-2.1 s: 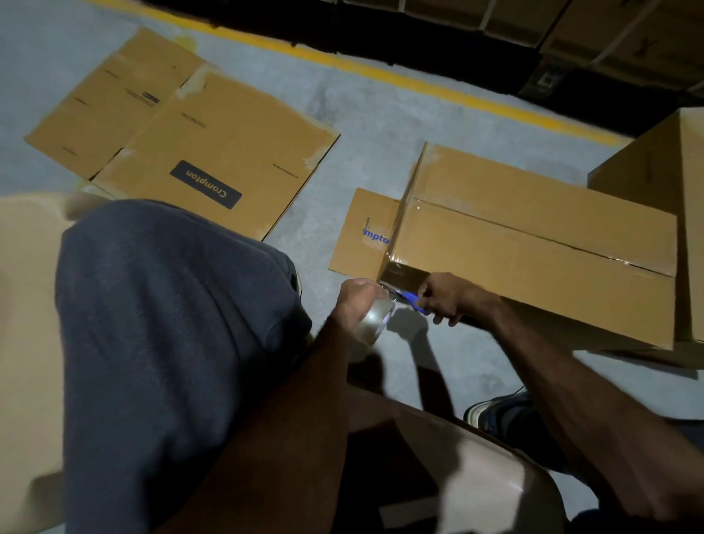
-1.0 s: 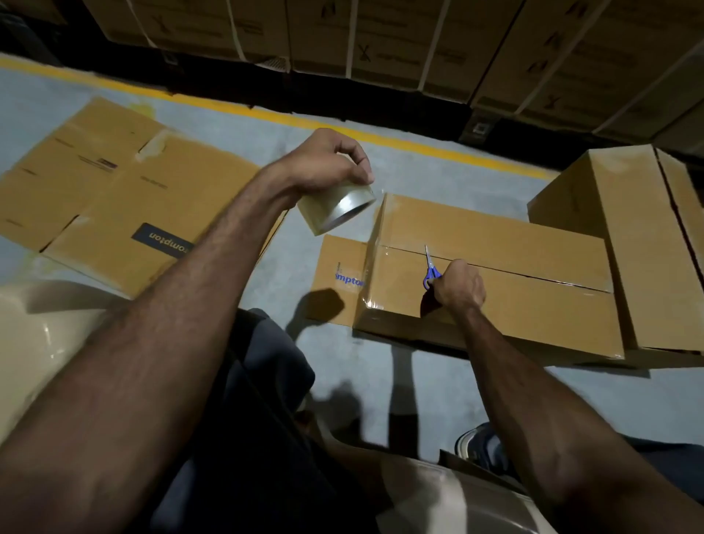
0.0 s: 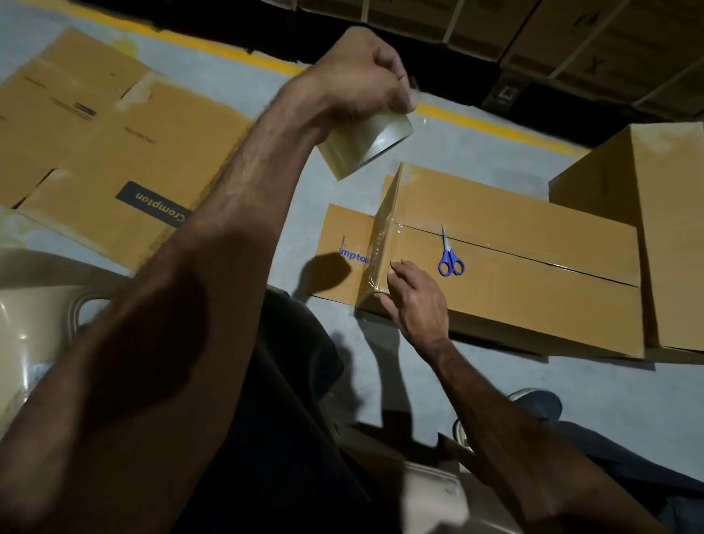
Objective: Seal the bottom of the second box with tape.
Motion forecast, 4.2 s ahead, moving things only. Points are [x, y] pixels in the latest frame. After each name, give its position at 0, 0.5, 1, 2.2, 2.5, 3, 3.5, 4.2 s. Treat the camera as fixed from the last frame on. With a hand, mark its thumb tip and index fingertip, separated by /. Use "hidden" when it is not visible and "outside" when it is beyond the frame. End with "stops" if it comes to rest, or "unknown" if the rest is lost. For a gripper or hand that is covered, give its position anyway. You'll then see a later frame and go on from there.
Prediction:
roll of clear tape: [365, 141] [367, 137] [370, 137] [373, 135] [370, 122] [363, 112] [370, 110] [372, 113]
left hand: [407, 104]/[405, 105] [407, 101]/[404, 103] [409, 100]/[407, 100] [417, 94]/[413, 93] [415, 78]/[409, 81] [399, 58]/[392, 65] [407, 53]/[397, 62] [411, 62]/[403, 68]
right hand: [381, 296]/[395, 275] [373, 292]/[391, 283] [374, 285]/[384, 281] [358, 308]/[377, 313] [369, 286]/[376, 296] [401, 171]/[407, 160] [411, 172]/[397, 167] [398, 166]/[396, 176]

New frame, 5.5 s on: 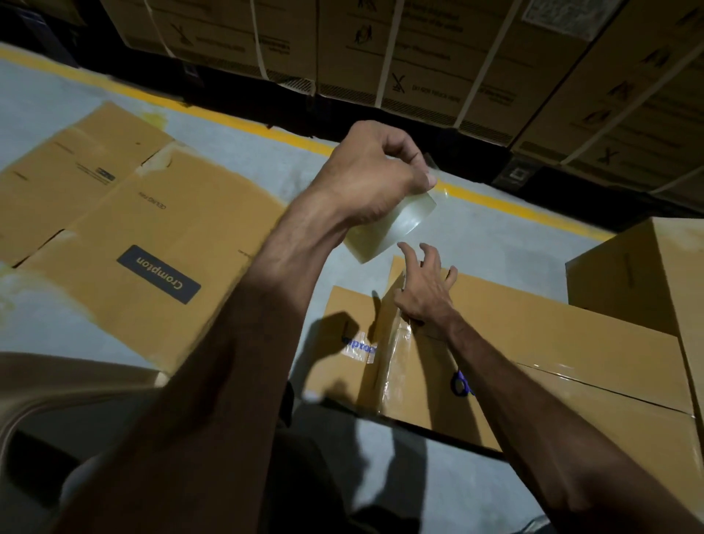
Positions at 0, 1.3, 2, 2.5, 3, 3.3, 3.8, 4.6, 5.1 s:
roll of clear tape: [389, 225] [400, 243] [410, 241] [414, 235] [416, 242] [425, 256] [432, 262] [433, 258] [459, 267]
left hand: [432, 179]/[425, 183] [444, 208]/[444, 207] [453, 204]/[449, 205] [457, 193]/[446, 197] [464, 202]/[458, 202] [479, 223]/[471, 221] [494, 229]/[482, 228] [492, 224]/[480, 225] [526, 238]/[512, 238]
right hand: [397, 297]/[403, 248] [380, 442]/[372, 435] [385, 334]/[391, 317] [406, 273]/[408, 279] [396, 341]/[417, 306] [383, 417]/[403, 376] [373, 433]/[388, 389] [392, 311]/[409, 270] [459, 395]/[471, 374]

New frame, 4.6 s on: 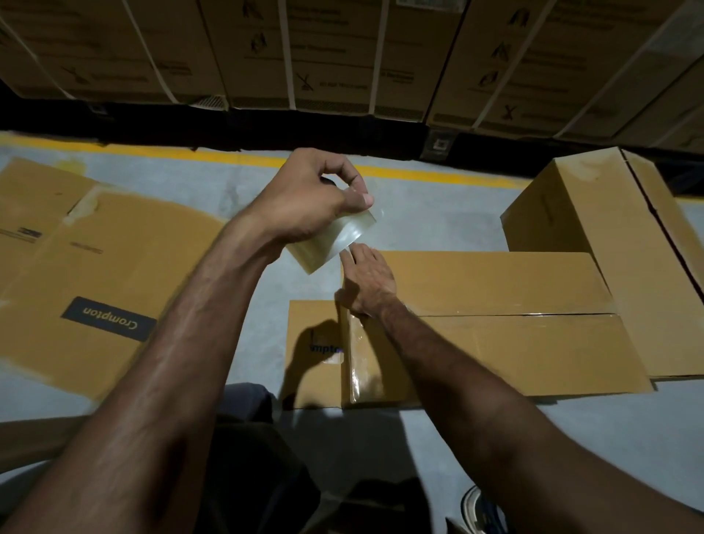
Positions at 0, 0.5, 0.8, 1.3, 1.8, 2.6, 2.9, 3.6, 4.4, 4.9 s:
roll of clear tape: [331, 237] [376, 242] [402, 269] [481, 265] [609, 305] [586, 311] [576, 332] [539, 310] [513, 276] [377, 306]
blue-handled scissors: [416, 342] [415, 336] [449, 375] [439, 376] [439, 376] [439, 376] [449, 376] [512, 276] [505, 245] [435, 253]
left hand: [372, 195]/[364, 198] [401, 200]/[392, 203] [416, 220]/[408, 224] [473, 232]/[464, 234] [592, 281]/[581, 282] [571, 280]/[562, 281] [561, 289]/[548, 289] [513, 240]/[499, 240] [500, 197]/[472, 176] [363, 176]/[365, 152]
right hand: [340, 296]/[347, 255] [411, 356]/[418, 334] [454, 390]/[458, 366] [439, 344]/[451, 312] [568, 325]/[600, 310] [567, 377]/[618, 394] [481, 386]/[490, 371] [532, 297]/[522, 294] [517, 265]/[515, 279] [441, 280]/[433, 281]

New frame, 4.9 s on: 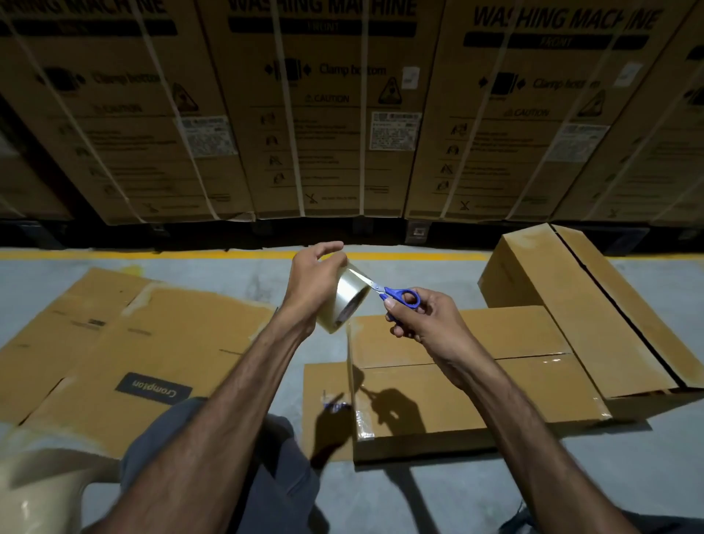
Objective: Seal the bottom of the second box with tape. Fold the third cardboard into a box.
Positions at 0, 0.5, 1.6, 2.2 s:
roll of clear tape: [343, 297] [152, 329] outside outside
blue-handled scissors: [391, 293] [234, 251] outside outside
left hand: [344, 253]/[345, 241] [157, 285]/[159, 272] outside [236, 364]/[243, 374]
right hand: [388, 302]/[386, 305] [179, 347]/[201, 336] outside [306, 353]/[304, 352]

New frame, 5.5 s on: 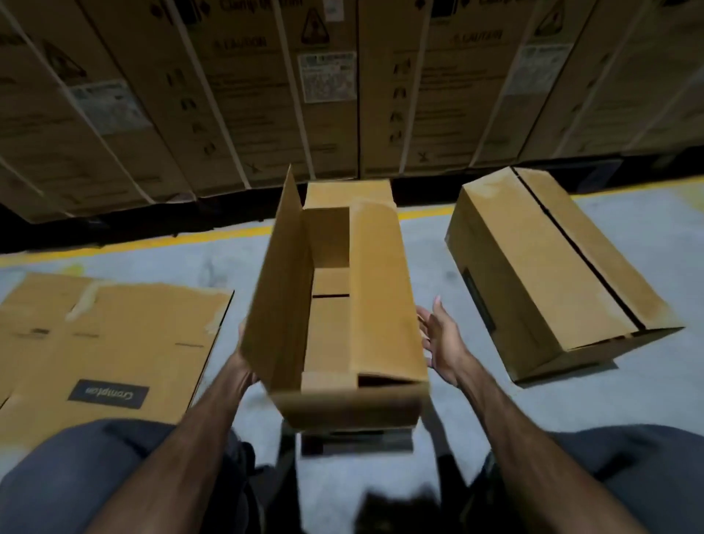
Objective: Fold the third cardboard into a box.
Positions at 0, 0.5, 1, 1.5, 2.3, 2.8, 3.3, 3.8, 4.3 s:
brown cardboard box with clear tape: [343, 314] [346, 340] [332, 339] [341, 349] [356, 321] [354, 315] [341, 312] [339, 297] [344, 301]
left hand: [258, 303]/[286, 312] [285, 332]/[281, 320] [252, 362]/[245, 351] [250, 366]/[236, 355] [276, 372]/[258, 349] [290, 335]/[278, 302] [282, 288]/[270, 258] [288, 260]/[277, 229] [286, 255]/[272, 225]
right hand: [435, 294]/[406, 309] [369, 375]/[389, 340] [330, 461]/[350, 428] [420, 413]/[436, 370] [424, 399]/[450, 385] [401, 372]/[427, 343] [334, 257]/[346, 229] [359, 203]/[381, 193] [383, 206]/[383, 225]

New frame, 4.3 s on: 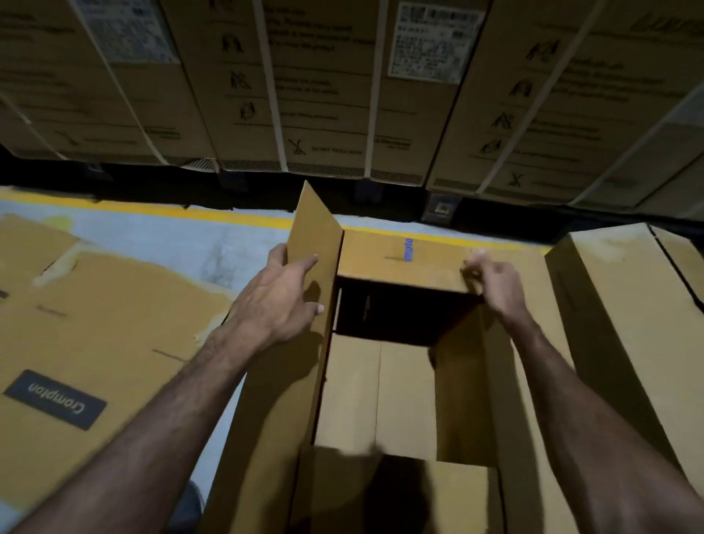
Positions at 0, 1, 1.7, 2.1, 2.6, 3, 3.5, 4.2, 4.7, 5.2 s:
brown cardboard box with clear tape: [391, 380] [436, 446] [406, 420] [412, 424] [470, 442] outside outside outside outside outside
left hand: [325, 301]/[312, 247] [390, 421]/[379, 371] [385, 435]/[386, 363] [391, 422]/[370, 345] [433, 387]/[370, 339] outside/[570, 318] outside outside outside outside
right hand: [473, 249]/[460, 270] [545, 374]/[520, 381] [418, 447]/[458, 399] [422, 451]/[477, 405] [501, 455]/[529, 434] outside outside outside outside outside

